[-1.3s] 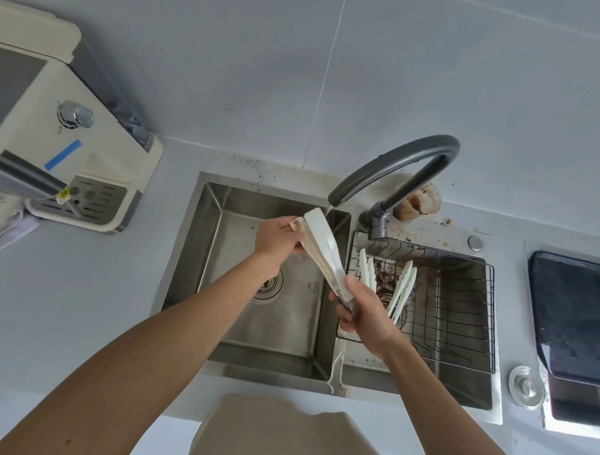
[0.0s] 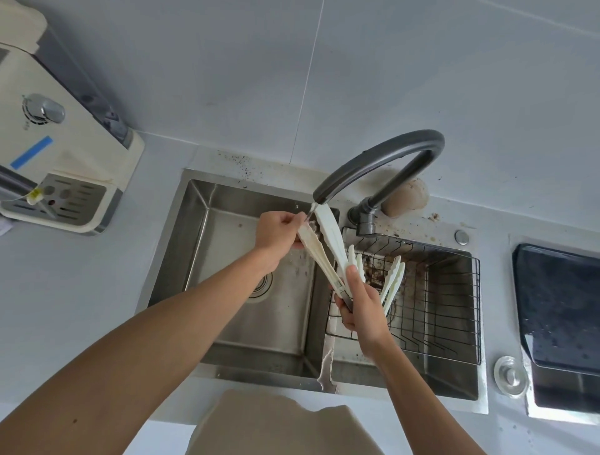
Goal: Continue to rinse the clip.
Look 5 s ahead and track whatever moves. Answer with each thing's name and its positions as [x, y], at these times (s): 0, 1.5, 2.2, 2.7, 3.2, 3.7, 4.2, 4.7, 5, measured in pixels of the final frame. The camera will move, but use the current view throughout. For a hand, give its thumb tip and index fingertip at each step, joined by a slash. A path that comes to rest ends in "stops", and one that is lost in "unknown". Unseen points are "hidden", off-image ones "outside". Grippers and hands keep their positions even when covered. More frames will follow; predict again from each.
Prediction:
white kitchen tongs: [332, 255] [336, 252] [315, 250] [332, 252] [332, 255] [330, 250] [320, 243] [322, 254] [325, 248]
left hand: [300, 216]/[306, 226] [310, 223]/[314, 225] [311, 225]/[306, 224] [292, 224]/[292, 220] [306, 222]/[309, 218] [303, 219]/[309, 221] [306, 235]/[312, 232] [293, 209]/[304, 220] [289, 207]/[301, 211]
right hand: [350, 265]/[338, 297] [361, 266]/[334, 300] [331, 269]/[326, 288] [319, 281]/[348, 263] [347, 275]/[332, 301] [345, 272]/[325, 286] [334, 258]/[319, 278] [338, 276]/[331, 294] [327, 273]/[339, 272]

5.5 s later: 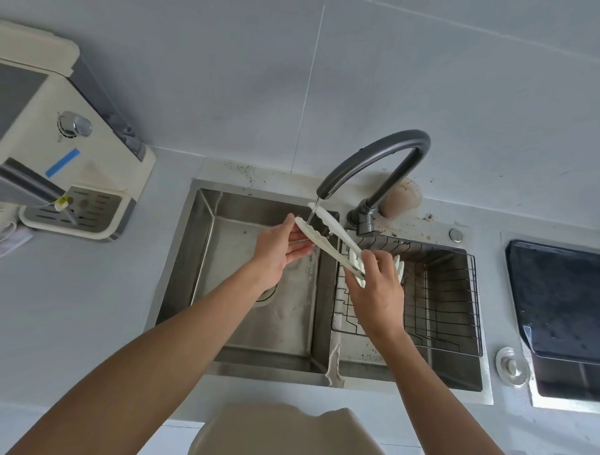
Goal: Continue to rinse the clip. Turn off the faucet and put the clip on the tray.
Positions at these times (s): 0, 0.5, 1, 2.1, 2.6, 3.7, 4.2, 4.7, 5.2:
white kitchen tongs: [336, 244] [336, 250] [328, 274] [394, 293] stops
left hand: [292, 219]/[307, 229] [313, 234]/[307, 231] [317, 258]/[308, 248] [382, 303]/[372, 284] [382, 299]/[380, 287] [456, 170]/[457, 138] [409, 133]/[405, 126] [413, 176]/[417, 151] [400, 292]/[393, 284]
right hand: [350, 272]/[362, 259] [337, 275]/[354, 268] [338, 291]/[338, 296] [393, 321]/[392, 320] [402, 311]/[401, 306] [386, 249]/[389, 230] [382, 229]/[377, 233] [382, 223]/[384, 231] [400, 295]/[409, 308]

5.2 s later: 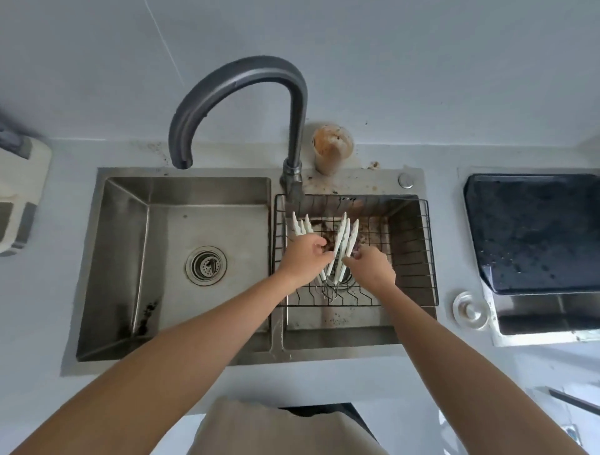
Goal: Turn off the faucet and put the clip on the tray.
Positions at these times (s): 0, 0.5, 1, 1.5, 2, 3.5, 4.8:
white kitchen tongs: [331, 253] [331, 252] [337, 251] [396, 247] [520, 229] [509, 216] [509, 216]
white kitchen tongs: [338, 246] [338, 246] [338, 246] [338, 246] [338, 246] [345, 233] [352, 238]
white kitchen tongs: [299, 230] [299, 230] [299, 230] [299, 230] [299, 230] [299, 230] [318, 247]
left hand: [333, 255]/[329, 247] [327, 270]/[324, 271] [328, 264]/[325, 265] [384, 261]/[380, 255] [517, 243]/[515, 245] [357, 227]/[343, 221] [335, 255]/[330, 255]
right hand: [346, 257]/[356, 269] [339, 275]/[345, 281] [352, 282]/[351, 287] [405, 276]/[406, 277] [535, 252]/[533, 257] [394, 230]/[394, 234] [354, 257]/[359, 259]

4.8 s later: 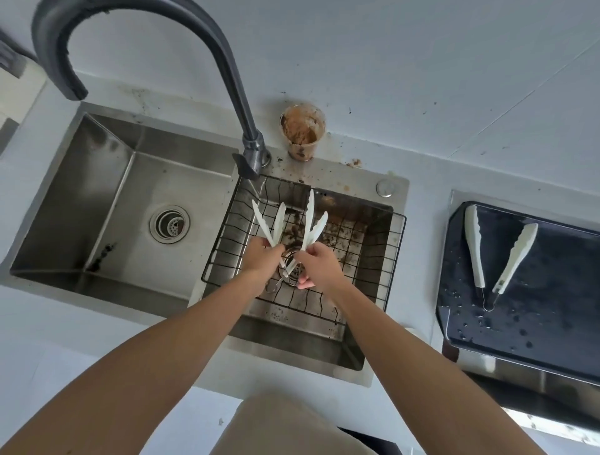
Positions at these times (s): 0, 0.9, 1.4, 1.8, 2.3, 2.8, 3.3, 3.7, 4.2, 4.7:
white kitchen tongs: [308, 235] [353, 248] [372, 244] [457, 247] [570, 275] outside [568, 283] [551, 276] [557, 282] [583, 283]
white kitchen tongs: [272, 235] [313, 258] [328, 253] [399, 234] [513, 267] [525, 276] [511, 267] [514, 263] [523, 261] outside
left hand: [280, 246]/[277, 245] [339, 267]/[321, 269] [362, 282]/[356, 281] [430, 245]/[424, 255] [511, 246]/[539, 286] [527, 277]/[535, 279] [513, 262]/[515, 261] [523, 262]/[523, 259] [529, 280]/[534, 260] outside
right hand: [298, 254]/[303, 258] [347, 272]/[357, 279] [371, 274]/[374, 264] [429, 269]/[443, 252] [538, 301]/[547, 294] outside [554, 297]/[578, 306] [535, 289]/[562, 300] [538, 290]/[567, 303] outside

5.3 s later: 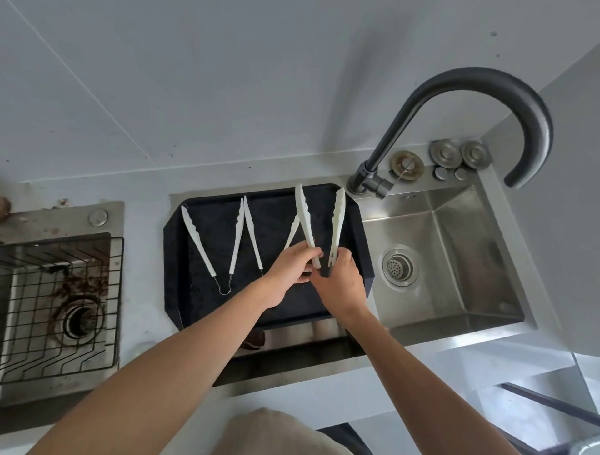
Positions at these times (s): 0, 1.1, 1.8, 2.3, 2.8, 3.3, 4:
left hand: [319, 248]/[326, 244] [280, 269]/[278, 271] [275, 284]/[277, 264] [273, 290]/[274, 275] [270, 289]/[267, 267] [226, 294]/[219, 277] [230, 276]/[214, 253]
right hand: [316, 271]/[332, 259] [319, 277]/[336, 265] [314, 264]/[335, 237] [326, 275]/[326, 254] [324, 272]/[327, 252] [273, 281]/[274, 269] [257, 276]/[269, 261]

